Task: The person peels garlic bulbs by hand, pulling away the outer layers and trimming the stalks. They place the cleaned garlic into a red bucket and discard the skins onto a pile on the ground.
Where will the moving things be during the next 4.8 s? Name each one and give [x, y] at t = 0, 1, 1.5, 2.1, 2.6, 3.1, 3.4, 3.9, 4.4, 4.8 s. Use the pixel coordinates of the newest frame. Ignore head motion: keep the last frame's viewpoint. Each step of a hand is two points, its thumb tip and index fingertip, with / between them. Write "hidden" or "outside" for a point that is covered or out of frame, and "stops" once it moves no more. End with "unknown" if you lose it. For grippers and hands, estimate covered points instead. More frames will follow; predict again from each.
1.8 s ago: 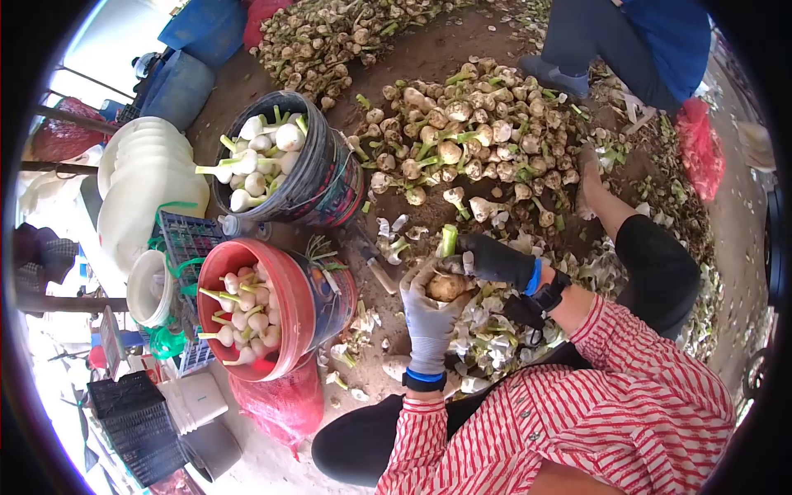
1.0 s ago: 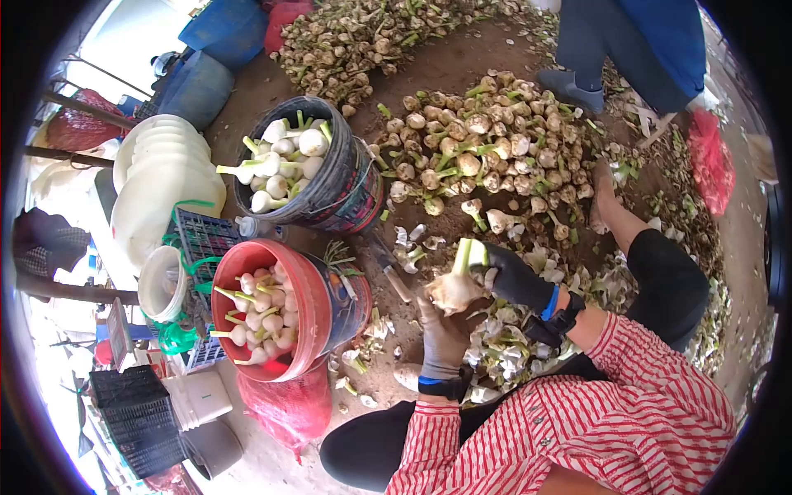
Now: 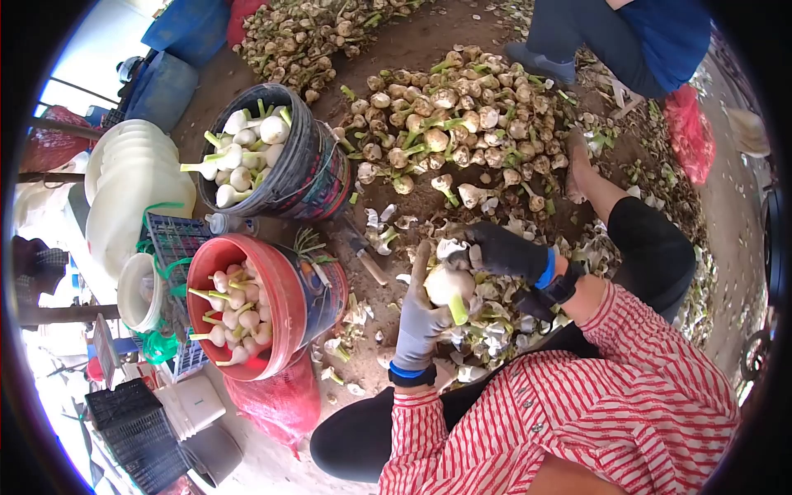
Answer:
garlic bulb with green stalk: [448, 286] [422, 291] [241, 152] [255, 162] stops
garlic bulb with pale stalk: [471, 194] [471, 194] [465, 187] [426, 243] [444, 272] [422, 289] [422, 270] [435, 287] [394, 301] [418, 283]
left hand: [471, 305]/[425, 246] [415, 283]/[422, 268] [356, 217]/[375, 200] [429, 256]/[417, 234] [435, 284]/[430, 256] [405, 279]/[431, 269] [410, 279]/[404, 261] [408, 285]/[434, 268] [394, 292]/[404, 287] [388, 286]/[404, 263]
right hand: [454, 264]/[443, 248] [441, 276]/[429, 244] [463, 196]/[470, 176] [453, 228]/[442, 213] [453, 254]/[447, 254] [449, 261]/[440, 242] [460, 253]/[448, 253] [470, 248]/[473, 242] [501, 291]/[496, 277] [458, 293]/[448, 280]

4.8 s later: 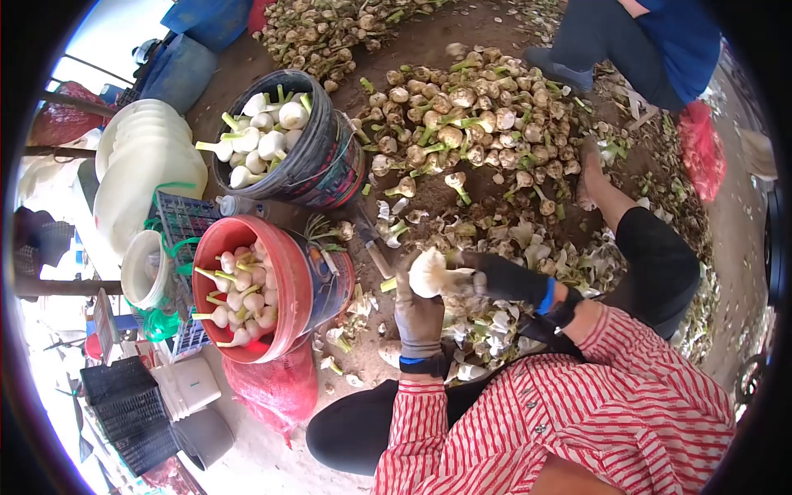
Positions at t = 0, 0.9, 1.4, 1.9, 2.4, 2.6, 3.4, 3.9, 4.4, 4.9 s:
garlic bulb with pale stalk: [428, 275] [229, 125] [288, 86] stops
small garlic bulb with green stalk: [344, 230] [353, 227] [357, 225] [447, 231] [481, 278] [475, 283] [458, 270] [472, 274] [457, 274] [454, 282]
left hand: [398, 275]/[415, 253] [301, 200]/[314, 190] [357, 228]/[354, 227] [469, 241]/[435, 217] [492, 290]/[470, 252] [467, 288]/[468, 253] [464, 285]/[458, 258] [486, 284]/[454, 245] [445, 272]/[451, 255] [441, 272]/[452, 261]
right hand: [467, 287]/[457, 274] [455, 260]/[442, 250] [448, 247]/[443, 241] [468, 217]/[456, 215] [496, 259]/[481, 255] [502, 258]/[487, 242] [500, 253]/[485, 253] [484, 263]/[474, 256] [476, 276]/[455, 244] [479, 279]/[454, 245]

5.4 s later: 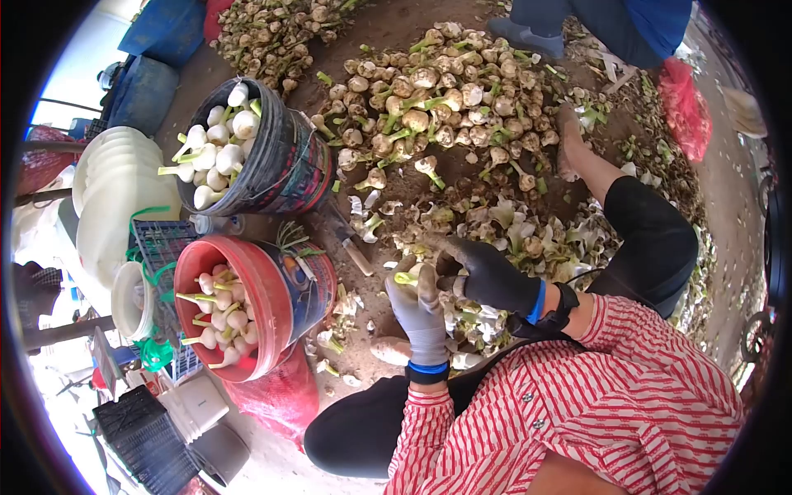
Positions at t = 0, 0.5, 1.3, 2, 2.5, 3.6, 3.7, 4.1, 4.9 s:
small garlic bulb with green stalk: [426, 280] [427, 277] [434, 284] [441, 286] [439, 282] [481, 286] [483, 287] [497, 287] [537, 295]
left hand: [425, 268]/[413, 262] [422, 268]/[417, 259] [418, 273]/[430, 260] [421, 274]/[436, 259] [416, 274]/[423, 255] [496, 294]/[472, 266] [499, 296]/[468, 268] [483, 311]/[492, 275] [565, 312]/[528, 261]
right hand: [448, 285]/[425, 236] [454, 275]/[447, 258] [449, 273]/[429, 254] [456, 265]/[432, 244] [448, 270]/[438, 248] [487, 264]/[484, 266] [495, 270]/[488, 267] [523, 280]/[511, 257] [576, 285]/[562, 290]

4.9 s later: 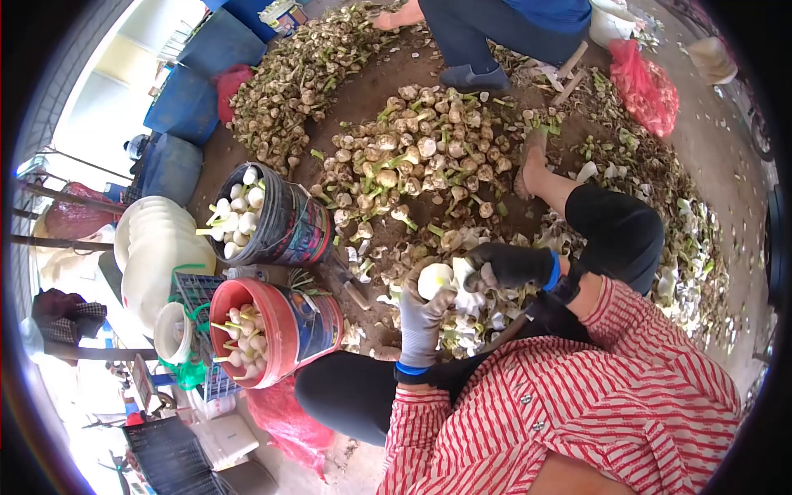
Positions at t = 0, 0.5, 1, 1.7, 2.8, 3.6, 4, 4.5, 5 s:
small garlic bulb with green stalk: [436, 281] [439, 289] [411, 296] [253, 322] [250, 305] stops
garlic bulb with thick green stalk: [452, 239] [452, 239] [452, 239] [438, 244] [401, 285] [383, 275] [386, 285] [384, 268] [373, 291]
left hand: [449, 287]/[430, 259] [458, 304]/[419, 259] [417, 297]/[409, 280] [268, 329]/[278, 304] [415, 294]/[397, 274] [382, 284]/[385, 273] [392, 305]/[396, 275] [381, 291]/[395, 277] [362, 294]/[375, 281]
right hand: [474, 270]/[464, 277] [451, 275]/[437, 264] [428, 299]/[424, 295] [450, 257]/[442, 252] [422, 273]/[415, 268] [423, 273]/[417, 275] [441, 248]/[437, 238] [406, 283]/[405, 280] [448, 276]/[427, 260]

